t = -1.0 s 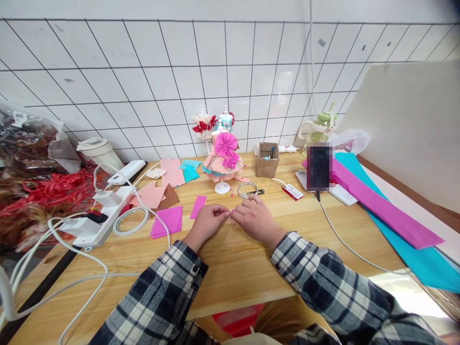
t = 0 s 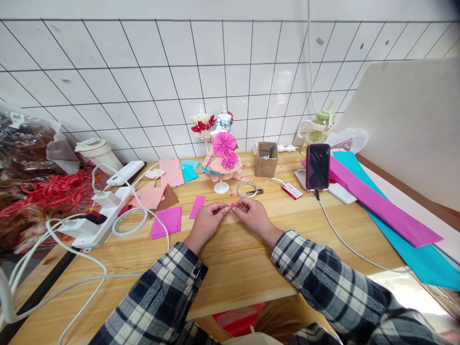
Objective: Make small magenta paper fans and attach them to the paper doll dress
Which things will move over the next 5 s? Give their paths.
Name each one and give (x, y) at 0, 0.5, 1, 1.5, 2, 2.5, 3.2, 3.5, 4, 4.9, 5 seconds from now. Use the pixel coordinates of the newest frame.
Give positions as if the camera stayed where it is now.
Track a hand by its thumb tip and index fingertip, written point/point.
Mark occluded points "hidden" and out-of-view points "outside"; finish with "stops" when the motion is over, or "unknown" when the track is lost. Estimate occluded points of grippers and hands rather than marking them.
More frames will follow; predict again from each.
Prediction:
small magenta paper fan: (233, 206) (232, 208) (232, 208) (234, 209) (233, 211) (232, 214) (232, 213) (232, 206) (223, 201) stops
left hand: (232, 208)/(232, 209) (233, 209)/(234, 213) (229, 207)/(232, 211) (233, 210)/(233, 212) (233, 212)/(234, 214) (232, 212)/(232, 218) (232, 213)/(231, 216) (230, 210)/(230, 213) (223, 203)/(225, 207) (225, 202)/(229, 200) (225, 203)/(227, 200)
right hand: (233, 209)/(233, 209) (232, 209)/(232, 207) (231, 209)/(234, 208) (232, 209)/(234, 209) (231, 212)/(231, 209) (235, 210)/(235, 210) (232, 211)/(234, 212) (234, 206)/(234, 205) (228, 198)/(225, 192) (229, 206)/(226, 204) (229, 207)/(227, 204)

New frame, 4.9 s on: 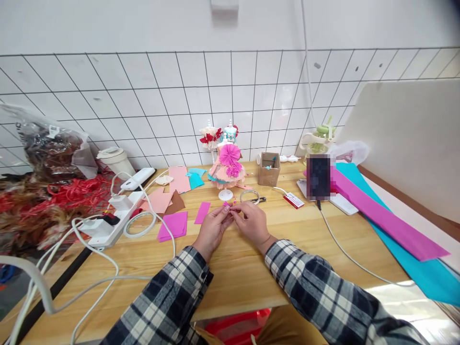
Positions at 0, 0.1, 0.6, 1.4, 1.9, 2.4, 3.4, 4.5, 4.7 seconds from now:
small magenta paper fan: (226, 206) (225, 206) (231, 216) (234, 213) (233, 216) (230, 213) (227, 208) (229, 212) (230, 212)
coil of thin silver wire: (249, 197) (249, 197) (249, 197) (249, 197) (243, 198) (253, 196) (235, 200) stops
black thread snips: (258, 200) (258, 200) (258, 200) (258, 200) (246, 203) (252, 207) (234, 211) stops
left hand: (229, 208)/(232, 206) (229, 209)/(231, 207) (235, 219)/(237, 218) (233, 216)/(233, 215) (234, 217)/(233, 218) (231, 213)/(231, 215) (228, 209)/(228, 211) (230, 212)/(231, 212) (230, 212)/(231, 212)
right hand: (232, 212)/(230, 210) (232, 213)/(231, 210) (232, 216)/(232, 215) (240, 207)/(239, 208) (254, 205)/(254, 205) (260, 213)/(255, 210) (234, 216)/(235, 217) stops

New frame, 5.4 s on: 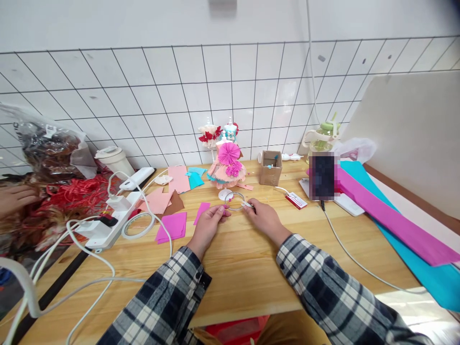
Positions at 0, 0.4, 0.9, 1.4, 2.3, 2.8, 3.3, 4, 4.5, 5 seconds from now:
black thread snips: (247, 204) (248, 205) (267, 209) stops
left hand: (226, 207)/(228, 207) (229, 210)/(230, 210) (235, 214)/(235, 218) (234, 214)/(235, 215) (230, 210)/(233, 208) (232, 212)/(231, 213) (233, 213)/(232, 212) (234, 216)/(233, 211) stops
right hand: (245, 206)/(245, 207) (245, 208)/(242, 204) (235, 214)/(235, 211) (234, 215)/(235, 216) (234, 215)/(235, 217) (234, 216)/(235, 217) (233, 214)/(235, 216) (235, 213)/(238, 215) (233, 217)/(234, 217) (236, 218)/(238, 220)

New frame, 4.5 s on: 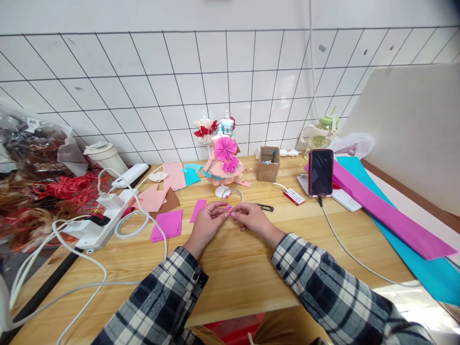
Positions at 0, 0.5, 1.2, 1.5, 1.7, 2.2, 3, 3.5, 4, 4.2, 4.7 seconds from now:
left hand: (231, 213)/(227, 205) (230, 214)/(228, 205) (233, 218)/(231, 220) (231, 215)/(231, 216) (232, 215)/(230, 218) (232, 215)/(231, 218) (232, 213)/(232, 213) (231, 212)/(231, 216) (229, 210)/(229, 212) stops

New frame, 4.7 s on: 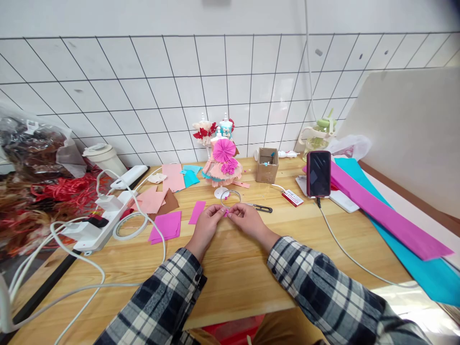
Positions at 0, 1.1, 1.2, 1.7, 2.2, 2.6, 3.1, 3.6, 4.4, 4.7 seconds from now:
small magenta paper fan: (226, 212) (230, 211) (230, 212) (231, 210) (229, 215) (229, 215) (236, 206) (232, 153) stops
left hand: (227, 209)/(227, 212) (227, 213)/(228, 212) (228, 215)/(229, 213) (229, 216)/(227, 206) (226, 216)/(227, 215) (226, 216)/(226, 218) (221, 217)/(220, 206) (228, 219)/(225, 202) (228, 217)/(227, 204) (228, 216)/(227, 205)
right hand: (228, 215)/(228, 215) (235, 215)/(231, 206) (234, 215)/(230, 210) (236, 212)/(233, 212) (232, 214)/(232, 214) (231, 216)/(230, 215) (238, 201)/(237, 204) (232, 150)/(232, 153) (231, 146)/(235, 147) (233, 147)/(237, 145)

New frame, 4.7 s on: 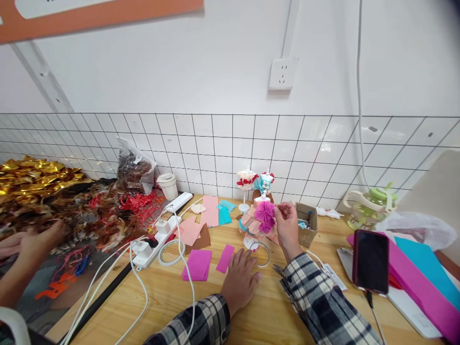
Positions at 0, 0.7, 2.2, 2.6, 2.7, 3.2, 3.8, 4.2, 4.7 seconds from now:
narrow peach paper strip: (275, 240) (275, 240) (275, 240) (275, 246) (276, 247) (277, 256) stops
left hand: (258, 275)/(258, 260) (257, 274)/(258, 262) (247, 302)/(257, 296) stops
right hand: (276, 209)/(279, 206) (287, 221)/(283, 211) (283, 243)/(278, 235) (271, 230)/(270, 221) (272, 231)/(270, 223) (300, 267)/(297, 266) (295, 252)/(294, 254) (296, 252)/(296, 254) (297, 248)/(299, 252)

